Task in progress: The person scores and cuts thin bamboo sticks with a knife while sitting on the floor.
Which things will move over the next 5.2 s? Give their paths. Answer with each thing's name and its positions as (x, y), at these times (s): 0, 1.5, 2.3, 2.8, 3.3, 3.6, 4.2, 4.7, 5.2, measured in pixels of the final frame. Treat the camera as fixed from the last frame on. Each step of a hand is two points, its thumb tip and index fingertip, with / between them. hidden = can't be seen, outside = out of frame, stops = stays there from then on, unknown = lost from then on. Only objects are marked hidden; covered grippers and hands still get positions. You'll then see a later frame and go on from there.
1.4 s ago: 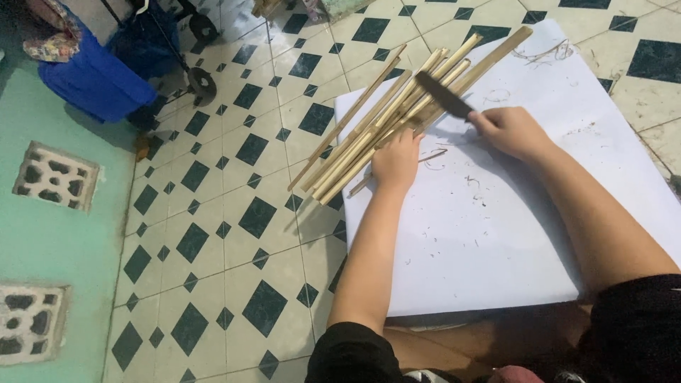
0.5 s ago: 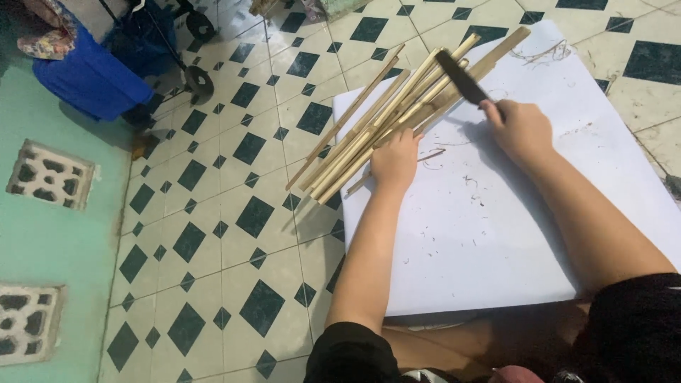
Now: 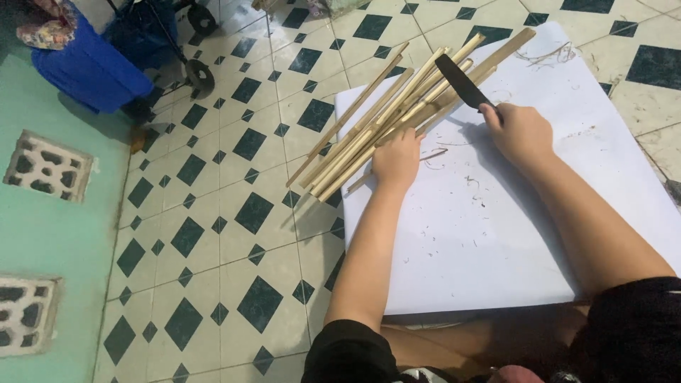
dark-bladed knife with black handle: (470, 94) (470, 93) (464, 94) (475, 86) (458, 102) (457, 104) (472, 93) (452, 109) (475, 94)
right hand: (485, 108)/(495, 122) (487, 109)/(498, 126) (483, 107)/(490, 124) (489, 101)/(494, 125) (476, 114)/(480, 138) (472, 119)/(478, 141) (482, 113)/(492, 129) (469, 125)/(477, 141) (487, 110)/(495, 127)

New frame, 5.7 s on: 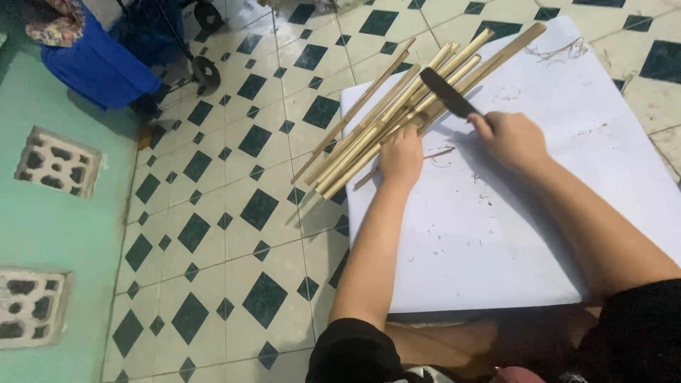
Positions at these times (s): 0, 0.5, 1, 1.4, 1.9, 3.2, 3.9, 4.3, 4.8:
dark-bladed knife with black handle: (459, 104) (456, 109) (475, 94) (450, 122) (471, 100) (541, 66) (556, 67) (564, 66) (562, 65)
flat split bamboo strip: (426, 123) (424, 124) (428, 125) (431, 126) (426, 128) (442, 128) (448, 129) (451, 128) (453, 123)
left hand: (421, 135)/(414, 132) (423, 133)/(412, 136) (425, 134)/(415, 138) (425, 134)/(416, 136) (426, 135)/(416, 138) (432, 136)/(434, 119) (413, 129)/(415, 132) (414, 131)/(415, 142) (431, 143)/(429, 125)
right hand: (476, 118)/(485, 132) (471, 123)/(480, 139) (488, 109)/(496, 127) (465, 135)/(474, 152) (484, 114)/(492, 131) (510, 88)/(512, 92) (516, 91)/(524, 88) (521, 87)/(531, 87) (532, 79)/(532, 86)

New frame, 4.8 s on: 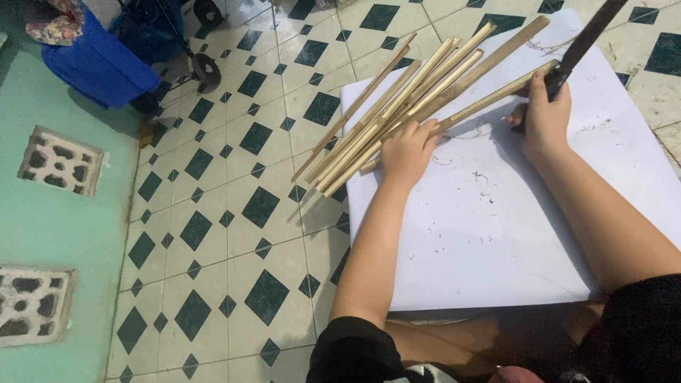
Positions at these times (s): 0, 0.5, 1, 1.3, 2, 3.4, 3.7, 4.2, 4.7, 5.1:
dark-bladed knife with black handle: (571, 57) (461, 102) (481, 99) (486, 90) (499, 80) (477, 90) (483, 79) (463, 104) stops
flat split bamboo strip: (458, 118) (452, 117) (451, 111) (447, 107) (440, 101) (433, 105) stops
left hand: (435, 138)/(433, 120) (443, 137)/(420, 138) (427, 136)/(416, 140) (422, 135)/(416, 125) (412, 128)/(413, 117) (410, 136)/(407, 135) (410, 138)/(405, 131) (409, 137)/(407, 138) (410, 139)/(406, 135) (411, 141)/(407, 141)
right hand: (540, 72)/(540, 80) (479, 124)/(486, 105) (502, 119)/(507, 109) (500, 108)/(510, 104) (508, 106)/(517, 104) (486, 104)/(502, 110) (491, 105)/(505, 106) (473, 119)/(493, 119) (476, 112)/(495, 119) (475, 118)/(495, 122)

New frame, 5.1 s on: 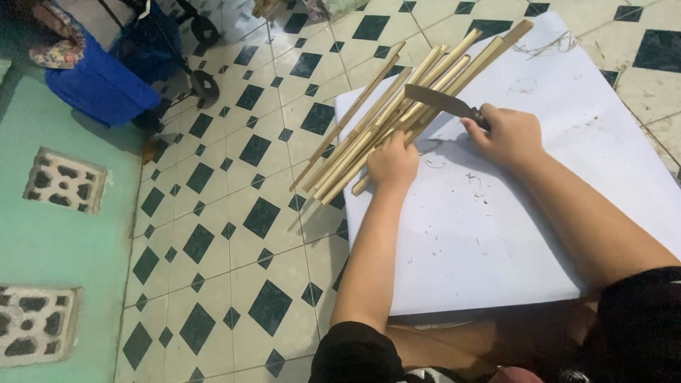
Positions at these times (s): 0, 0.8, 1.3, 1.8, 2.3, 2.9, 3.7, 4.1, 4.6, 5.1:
dark-bladed knife with black handle: (453, 106) (490, 73) (464, 91) (488, 68) (453, 90) (472, 76) (457, 92) (447, 107) (459, 89) (442, 106)
left hand: (406, 146)/(402, 147) (403, 147)/(401, 138) (418, 141)/(402, 139) (422, 141)/(406, 139) (405, 143)/(400, 134) (394, 138)/(393, 126) (394, 142)/(398, 126) (408, 142)/(397, 132) (411, 140)/(403, 136) (418, 134)/(401, 137)
right hand: (467, 122)/(487, 125) (497, 95)/(507, 106) (474, 114)/(491, 105) (489, 95)/(502, 95) (470, 111)/(476, 100) (483, 103)/(489, 93) (468, 115)/(474, 103) (463, 124)/(471, 112) (468, 109)/(474, 104) (463, 126)/(467, 113)

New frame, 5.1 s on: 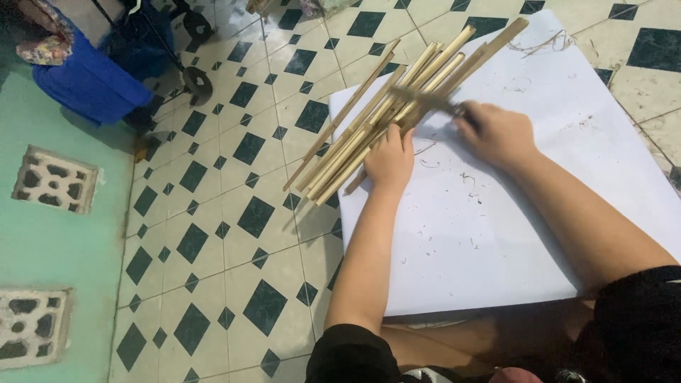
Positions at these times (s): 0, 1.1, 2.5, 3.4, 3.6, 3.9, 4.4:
dark-bladed knife with black handle: (438, 103) (477, 71) (445, 102) (437, 110) (471, 72) (483, 60) (437, 108)
left hand: (414, 131)/(397, 135) (402, 132)/(393, 127) stops
right hand: (460, 123)/(464, 110) (489, 111)/(498, 104) (479, 125)/(481, 106) (473, 128)/(478, 104) (486, 116)/(493, 103) (492, 112)/(500, 99) (470, 135)/(468, 113)

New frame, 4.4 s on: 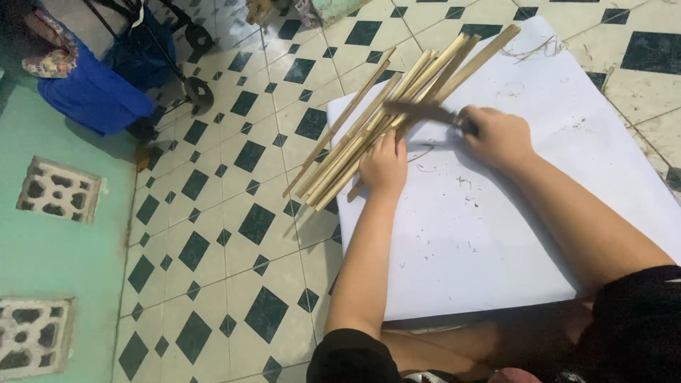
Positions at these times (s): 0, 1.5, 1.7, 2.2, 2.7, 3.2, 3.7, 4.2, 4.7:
dark-bladed knife with black handle: (435, 113) (454, 99) (463, 93) (435, 122) (438, 104) (448, 98) (442, 105) (461, 83) (440, 105)
left hand: (402, 140)/(393, 132) (411, 135)/(401, 132) (416, 134)/(404, 132) (414, 135)/(401, 140) (412, 135)/(399, 132) stops
right hand: (469, 140)/(467, 118) (483, 126)/(480, 112) (489, 118)/(489, 106) (472, 135)/(470, 122) (458, 119)/(469, 114) (463, 115)/(475, 111) (461, 124)/(471, 118) (471, 105)/(485, 105) (457, 121)/(467, 114)

